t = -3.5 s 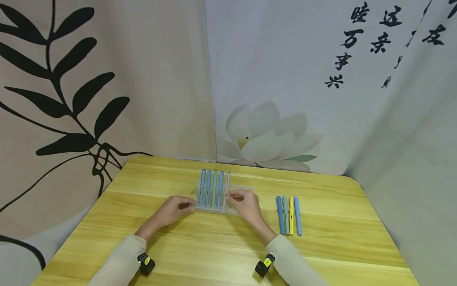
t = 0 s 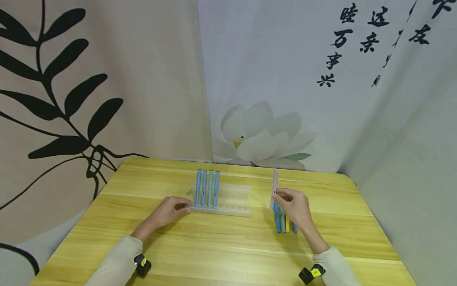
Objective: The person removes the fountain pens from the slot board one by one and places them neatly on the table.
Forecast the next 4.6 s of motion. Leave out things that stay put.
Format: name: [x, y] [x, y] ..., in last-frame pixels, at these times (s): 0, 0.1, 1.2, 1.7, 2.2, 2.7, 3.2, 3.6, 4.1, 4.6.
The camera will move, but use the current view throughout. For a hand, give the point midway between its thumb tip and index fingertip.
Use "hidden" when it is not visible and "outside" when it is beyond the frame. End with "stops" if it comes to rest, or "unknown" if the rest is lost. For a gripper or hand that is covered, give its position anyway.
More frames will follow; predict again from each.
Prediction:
pale pink fountain pen: [274, 188] [278, 190] [301, 203] [301, 209] [300, 213] stops
right hand: [269, 193] [273, 193] [296, 205] [296, 210] [296, 213] [296, 215] [297, 209] [285, 198] [263, 194] [241, 196]

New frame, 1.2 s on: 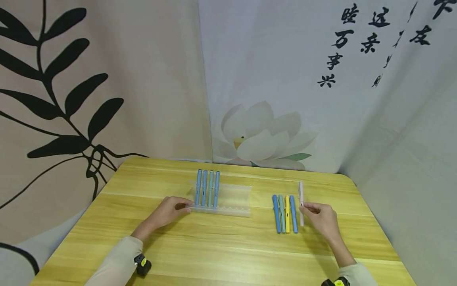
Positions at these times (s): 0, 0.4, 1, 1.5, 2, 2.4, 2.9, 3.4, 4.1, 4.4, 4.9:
pale pink fountain pen: [301, 203] [302, 209] [300, 213] [300, 214] [302, 217] stops
right hand: [296, 206] [297, 210] [296, 213] [296, 215] [297, 210] [286, 199] [263, 194] [242, 196] [220, 196] [215, 195] [212, 196]

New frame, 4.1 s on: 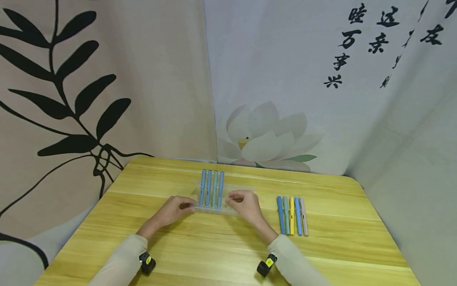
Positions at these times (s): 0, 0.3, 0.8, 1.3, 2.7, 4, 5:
light blue fountain pen: [221, 190] [221, 190] [220, 190] [221, 190] [247, 185] [294, 193] [312, 205]
right hand: [223, 197] [218, 195] [215, 196] [215, 195] [240, 190] [287, 197] [306, 207]

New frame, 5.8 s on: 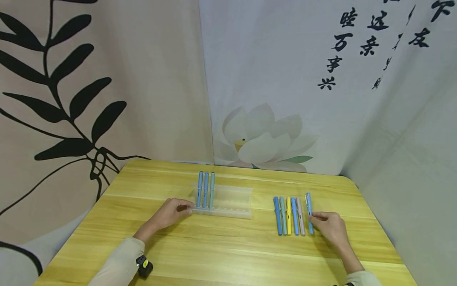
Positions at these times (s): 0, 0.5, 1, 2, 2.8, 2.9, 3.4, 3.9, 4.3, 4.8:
right hand: [306, 215] [304, 217] [303, 218] [281, 198] [249, 194] [245, 194] [226, 198] [214, 199] [209, 197] [206, 197]

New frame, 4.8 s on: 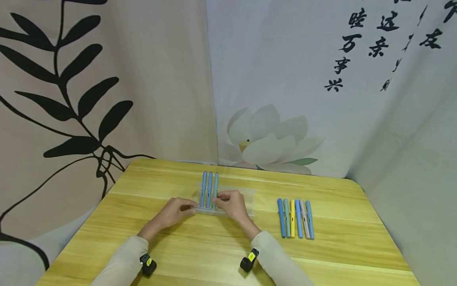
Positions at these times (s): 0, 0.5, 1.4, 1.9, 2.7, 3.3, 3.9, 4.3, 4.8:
mint green fountain pen: [216, 191] [216, 191] [225, 187] [235, 188] [260, 191] [281, 192] [299, 196] [309, 199] [318, 206]
right hand: [210, 197] [210, 197] [219, 192] [228, 193] [253, 195] [273, 196] [291, 199] [302, 203] [312, 209]

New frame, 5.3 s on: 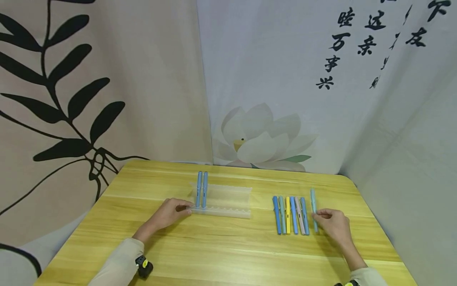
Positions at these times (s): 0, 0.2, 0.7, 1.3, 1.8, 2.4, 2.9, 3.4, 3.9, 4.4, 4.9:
right hand: [309, 214] [310, 217] [309, 218] [308, 215] [290, 200] [262, 194] [240, 192] [221, 194] [210, 193] [203, 194] [200, 196]

